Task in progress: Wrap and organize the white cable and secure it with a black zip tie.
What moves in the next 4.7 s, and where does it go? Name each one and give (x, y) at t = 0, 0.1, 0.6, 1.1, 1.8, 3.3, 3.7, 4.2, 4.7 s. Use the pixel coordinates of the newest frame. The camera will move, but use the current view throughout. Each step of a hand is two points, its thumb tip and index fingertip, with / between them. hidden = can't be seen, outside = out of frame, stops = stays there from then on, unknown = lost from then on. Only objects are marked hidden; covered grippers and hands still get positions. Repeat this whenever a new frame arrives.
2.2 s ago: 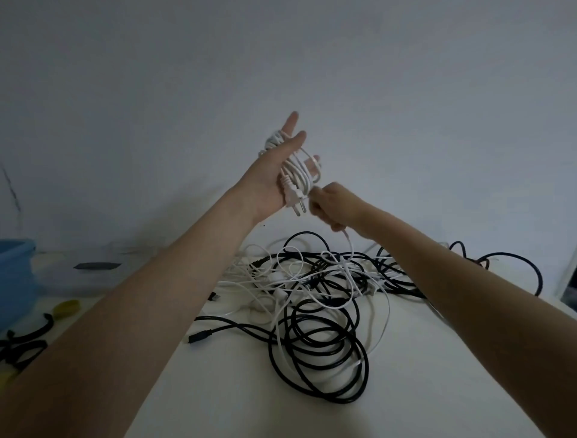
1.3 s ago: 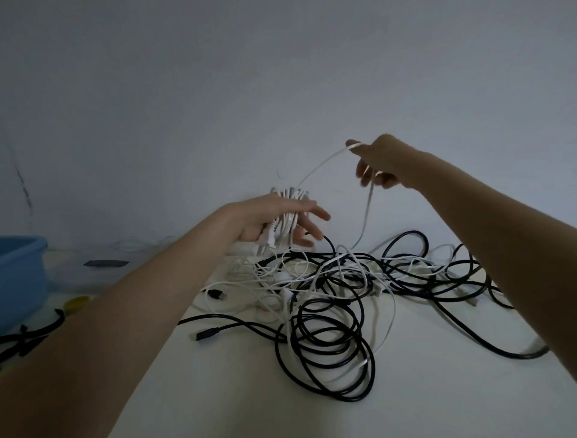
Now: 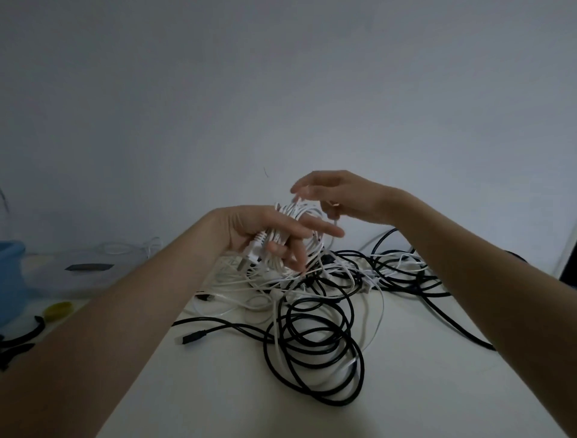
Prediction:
white power cable: (293, 233) (296, 225) (302, 218) (313, 181) (278, 202) (266, 213) (281, 218) (262, 164) (288, 200)
left hand: (315, 243)/(345, 240) (315, 234)/(344, 232) (320, 194)/(316, 205) (311, 132)/(314, 148) (310, 204)/(291, 222) (306, 216)/(300, 224) (293, 215)/(310, 221) (282, 146)/(277, 129) (297, 232)/(295, 234)
right hand: (297, 193)/(292, 198) (293, 182)/(276, 204) (309, 159)/(315, 190) (319, 156)/(309, 175) (347, 159)/(358, 165) (286, 222)/(306, 223) (291, 182)/(323, 190) (276, 218)/(286, 239) (318, 191)/(325, 191)

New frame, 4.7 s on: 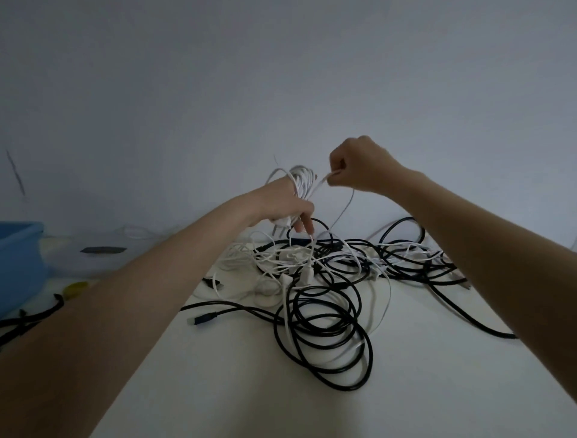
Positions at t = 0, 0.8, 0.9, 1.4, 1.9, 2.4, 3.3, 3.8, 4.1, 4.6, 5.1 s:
white power cable: (300, 185) (289, 183) (291, 183) (297, 172) (244, 172) (260, 181) (289, 235) (284, 241) (266, 248) (122, 276) (36, 264)
curled black strap tie: hidden hidden hidden hidden hidden hidden hidden hidden hidden (36, 346) (22, 343)
left hand: (309, 217)/(307, 219) (307, 180)/(317, 185) (314, 168)/(313, 176) (313, 128)/(308, 145) (254, 152)/(255, 154) (266, 148)/(268, 153) (314, 224)/(329, 230) (297, 216)/(291, 223) (265, 228)/(270, 233) (125, 252)/(124, 255) (31, 252)/(21, 261)
right hand: (330, 177)/(338, 177) (366, 105)/(363, 121) (367, 116)/(362, 135) (329, 224)/(347, 223) (292, 207)/(307, 219) (299, 205)/(306, 220) (283, 185)/(283, 198) (266, 192)/(281, 220) (244, 200)/(269, 223) (95, 225)/(130, 254) (33, 356)/(11, 345)

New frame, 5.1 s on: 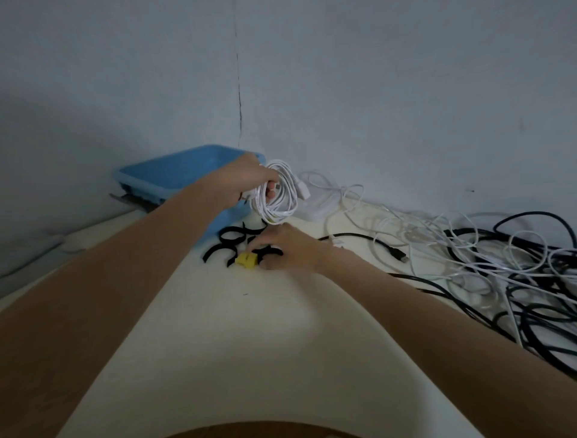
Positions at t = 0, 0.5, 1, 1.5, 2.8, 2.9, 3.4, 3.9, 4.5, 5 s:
white power cable: (278, 191) (287, 193) (274, 182) (278, 186) (405, 237) (408, 239) (417, 239) (433, 243) (452, 252) (451, 248)
black strap tie: (219, 252) (219, 252) (219, 252) (256, 273) (433, 195) (436, 202) (444, 202) (462, 200) (467, 204) (480, 223)
curled black strap tie: (268, 254) (313, 254) hidden hidden (326, 248) (326, 248) (326, 248) hidden hidden hidden
yellow strap tie: (246, 260) (302, 253) hidden hidden (310, 265) (310, 265) (310, 265) hidden hidden hidden
left hand: (274, 180)/(271, 185) (284, 184)/(282, 187) (264, 174)/(266, 180) (274, 175)/(273, 184) (428, 187)/(417, 215) (432, 192)/(416, 217) (448, 201)/(441, 217) (462, 215)/(444, 213) (474, 225)/(465, 219) (486, 228)/(478, 203)
right hand: (261, 264)/(247, 250) (310, 255)/(309, 255) (273, 242)/(263, 237) (264, 274)/(255, 275) (427, 188)/(429, 174) (426, 193)/(430, 185) (440, 188)/(440, 185) (467, 175)/(463, 170) (471, 172)/(460, 169) (459, 203)/(468, 195)

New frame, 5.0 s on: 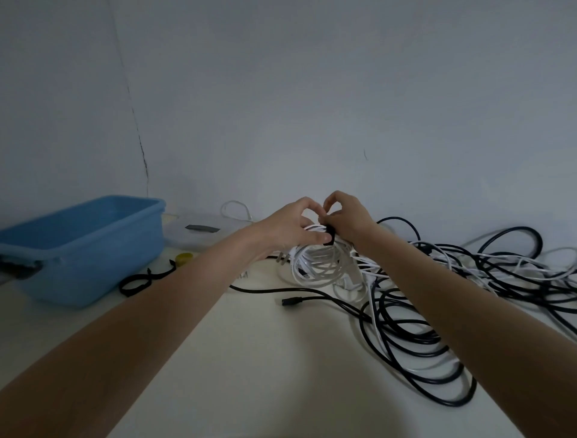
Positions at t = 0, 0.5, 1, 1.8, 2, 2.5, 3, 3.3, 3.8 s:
white power cable: (318, 257) (318, 253) (317, 246) (311, 237) (310, 243) (310, 245) (323, 252) (321, 248) (315, 253)
black strap tie: (330, 234) (323, 225) (320, 224) (311, 215) (309, 213) (310, 211) (319, 221) (319, 215) (315, 209)
left hand: (331, 237)/(327, 219) (321, 225)/(321, 220) (314, 220)/(318, 224) (308, 206)/(313, 216) (309, 210)/(313, 219) (309, 211)/(311, 221) (319, 222)/(319, 228) (314, 216)/(315, 222) (320, 221)/(314, 222)
right hand: (322, 220)/(324, 213) (327, 206)/(330, 213) (324, 226)/(317, 212) (319, 229)/(317, 227) (321, 222)/(321, 234) (314, 229)/(312, 232) (319, 217)/(320, 215) (317, 207)/(320, 208) (313, 214)/(319, 211)

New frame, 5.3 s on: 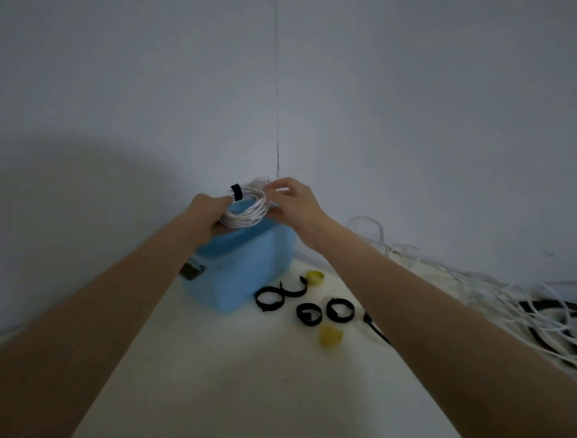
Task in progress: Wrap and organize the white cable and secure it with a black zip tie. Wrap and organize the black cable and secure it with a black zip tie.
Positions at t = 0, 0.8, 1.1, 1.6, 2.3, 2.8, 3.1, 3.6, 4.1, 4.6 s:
left hand: (233, 199)/(233, 207) (322, 210)/(336, 214) (445, 310)/(448, 315) outside outside outside outside unknown
right hand: (266, 197)/(265, 193) (326, 244)/(320, 254) (448, 376)/(459, 378) outside outside outside outside unknown

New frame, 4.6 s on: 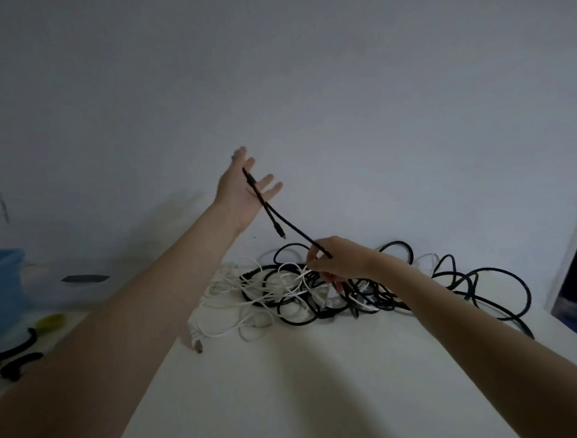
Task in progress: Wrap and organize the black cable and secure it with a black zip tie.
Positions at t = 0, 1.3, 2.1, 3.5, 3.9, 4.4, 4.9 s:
black cable: (284, 221) (290, 195) (297, 250) (263, 198) (281, 243) (298, 241) (292, 211)
left hand: (248, 150)/(251, 154) (288, 154)/(327, 164) (316, 210)/(351, 241) (270, 160)/(281, 149) (296, 199)/(324, 224) (305, 221)/(313, 232) (286, 156)/(315, 152)
right hand: (309, 263)/(309, 266) (330, 219)/(339, 250) (307, 183)/(333, 204) (313, 251)/(330, 267) (288, 227)/(289, 231) (291, 205)/(306, 227) (310, 188)/(294, 212)

